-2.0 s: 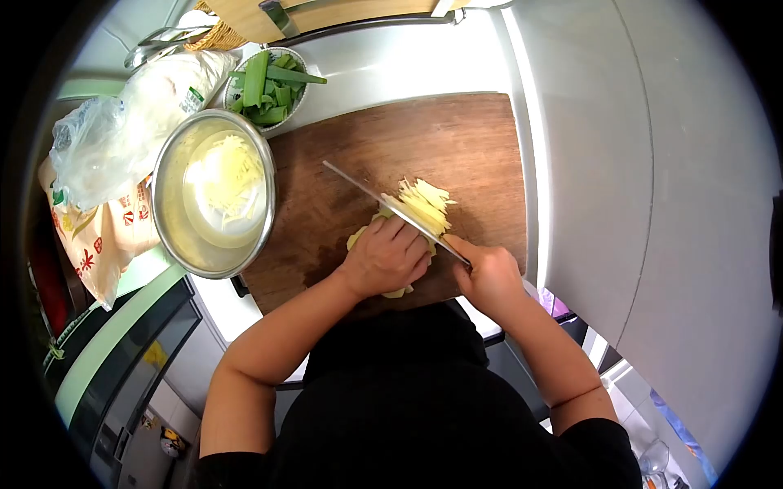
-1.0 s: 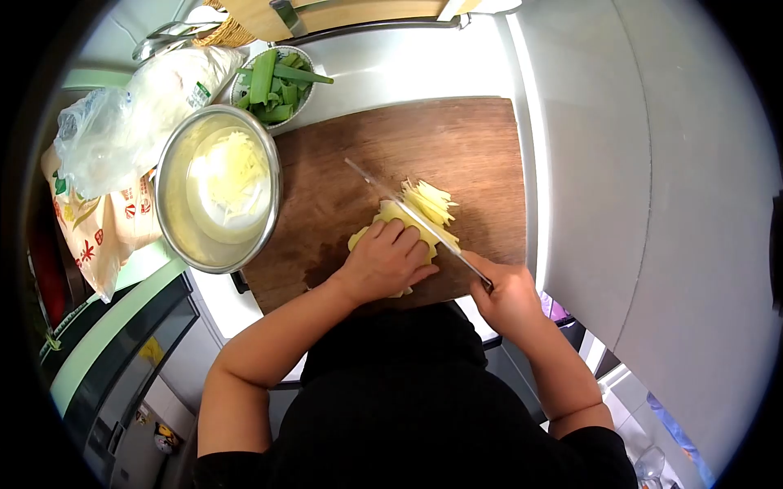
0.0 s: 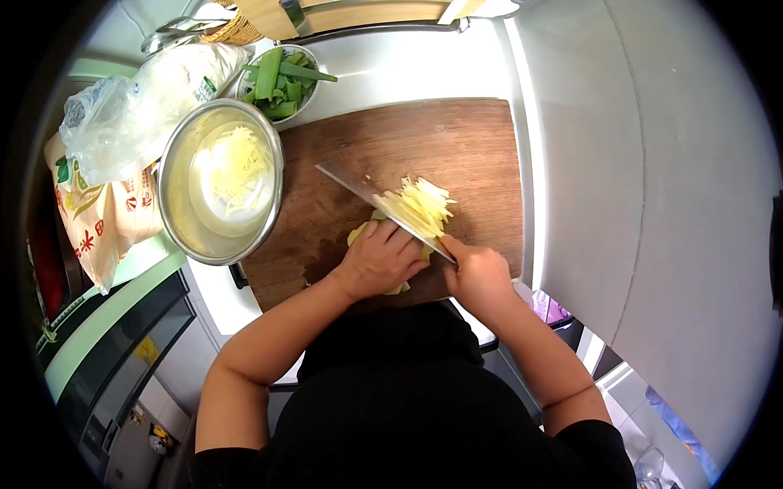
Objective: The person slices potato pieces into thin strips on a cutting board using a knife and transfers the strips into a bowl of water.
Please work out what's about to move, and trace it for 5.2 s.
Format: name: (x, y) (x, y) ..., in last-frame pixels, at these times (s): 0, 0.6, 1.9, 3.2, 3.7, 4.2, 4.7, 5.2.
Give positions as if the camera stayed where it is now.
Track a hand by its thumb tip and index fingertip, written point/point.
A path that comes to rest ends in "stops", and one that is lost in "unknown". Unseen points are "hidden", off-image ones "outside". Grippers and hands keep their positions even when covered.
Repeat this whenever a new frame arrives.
steel kitchen cleaver: (385, 209) (404, 226) (414, 205) (397, 215) (416, 227) (413, 211) (397, 223) (413, 232)
right hand: (444, 263)/(441, 242) (470, 280)/(458, 254) (461, 270)/(452, 244) (452, 271)/(447, 247) (468, 285)/(460, 260) (465, 273)/(454, 246) (454, 275)/(442, 249) (468, 286)/(456, 263)

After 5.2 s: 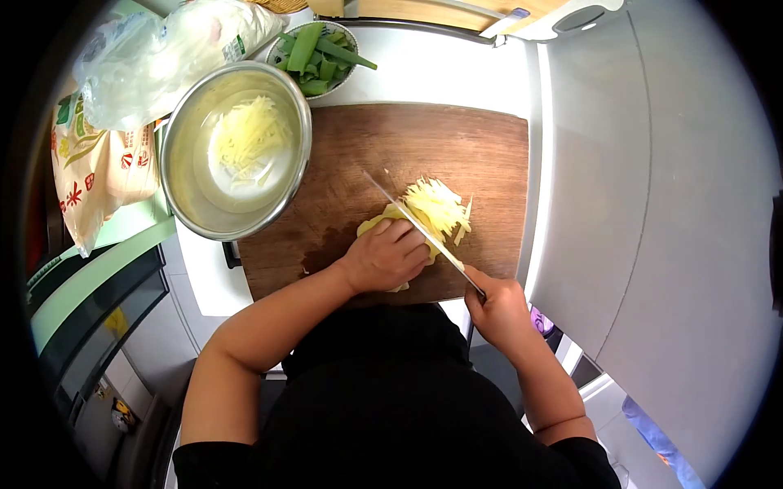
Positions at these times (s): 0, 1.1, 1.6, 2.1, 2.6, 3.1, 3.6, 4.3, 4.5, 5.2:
steel kitchen cleaver: (423, 231) (407, 224) (423, 231) (419, 213) (409, 230) (422, 231) (414, 208) (404, 217) (423, 217) (398, 221)
right hand: (470, 290)/(461, 267) (457, 284)/(455, 256) (466, 290)/(460, 264) (457, 275)/(452, 248) (462, 282)/(453, 258) (469, 286)/(461, 267) (454, 270)/(446, 248) (447, 275)/(444, 250) (460, 285)/(455, 260) (445, 281)/(443, 254)

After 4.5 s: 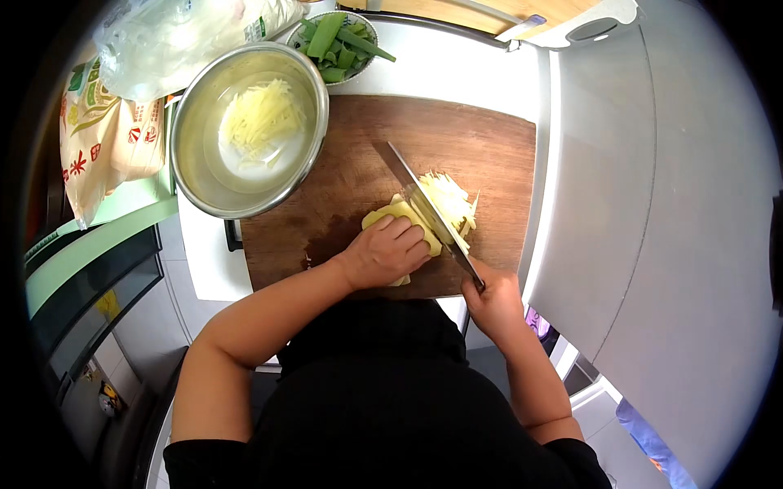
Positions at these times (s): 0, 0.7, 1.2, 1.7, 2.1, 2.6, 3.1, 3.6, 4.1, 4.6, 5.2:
steel kitchen cleaver: (431, 210) (405, 214) (421, 228) (427, 216) (418, 227) (423, 224) (411, 209) (417, 223) (425, 217) (404, 209) (414, 220)
right hand: (463, 280)/(459, 254) (447, 275)/(447, 249) (459, 291)/(457, 264) (458, 285)/(456, 258) (452, 287)/(451, 259) (460, 289)/(457, 263) (452, 270)/(446, 250) (451, 287)/(450, 263) (459, 288)/(454, 263) (443, 274)/(440, 249) (449, 285)/(446, 260)

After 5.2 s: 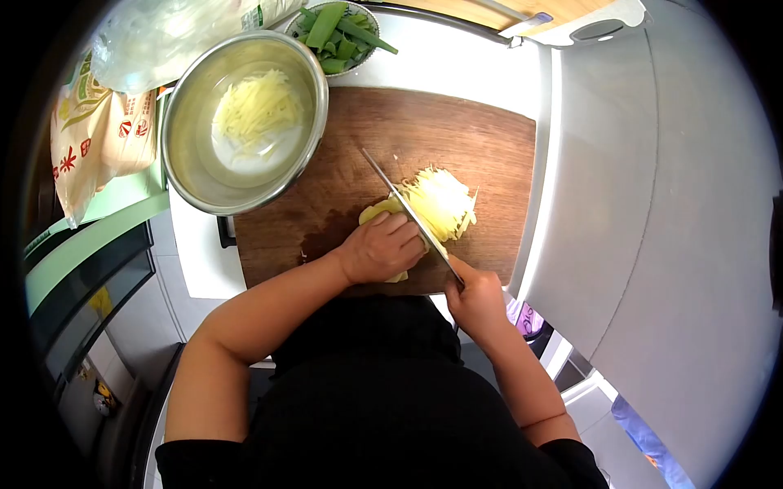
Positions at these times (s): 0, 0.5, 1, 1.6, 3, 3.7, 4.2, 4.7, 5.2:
steel kitchen cleaver: (412, 215) (421, 220) (419, 223) (423, 220) (421, 201) (412, 204) (420, 224) (422, 206) (407, 212)

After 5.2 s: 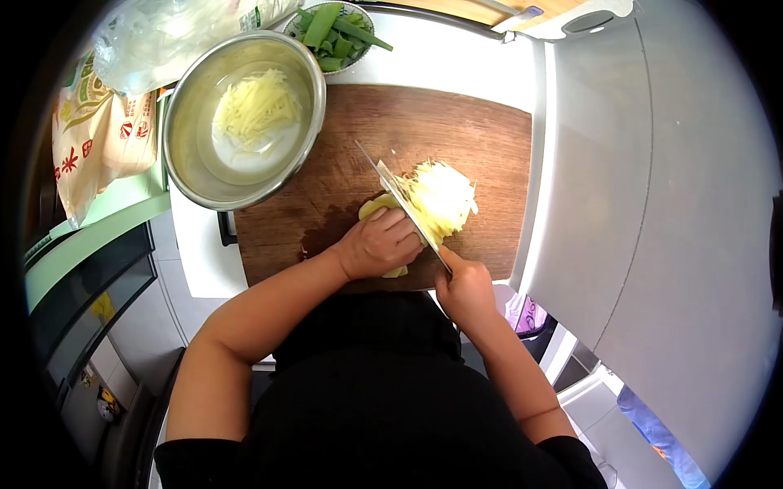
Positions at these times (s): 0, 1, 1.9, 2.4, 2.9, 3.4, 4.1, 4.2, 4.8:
right hand: (439, 267)/(435, 248) (450, 281)/(447, 255) (448, 285)/(445, 260) (446, 275)/(443, 249) (435, 267)/(432, 243) (447, 285)/(443, 260) stops

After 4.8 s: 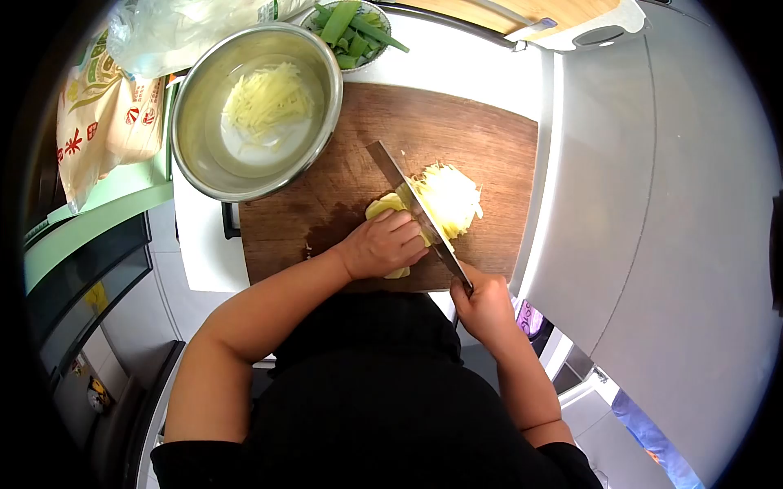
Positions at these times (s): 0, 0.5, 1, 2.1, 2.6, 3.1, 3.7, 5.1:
steel kitchen cleaver: (422, 213) (421, 195) (410, 209) (422, 218) (407, 197) (420, 216) stops
right hand: (453, 286)/(449, 260) (442, 269)/(440, 245) (441, 275)/(439, 251) (452, 289)/(448, 264) (438, 264)/(435, 247) (449, 289)/(445, 265) (454, 283)/(451, 275) (450, 282)/(450, 280)

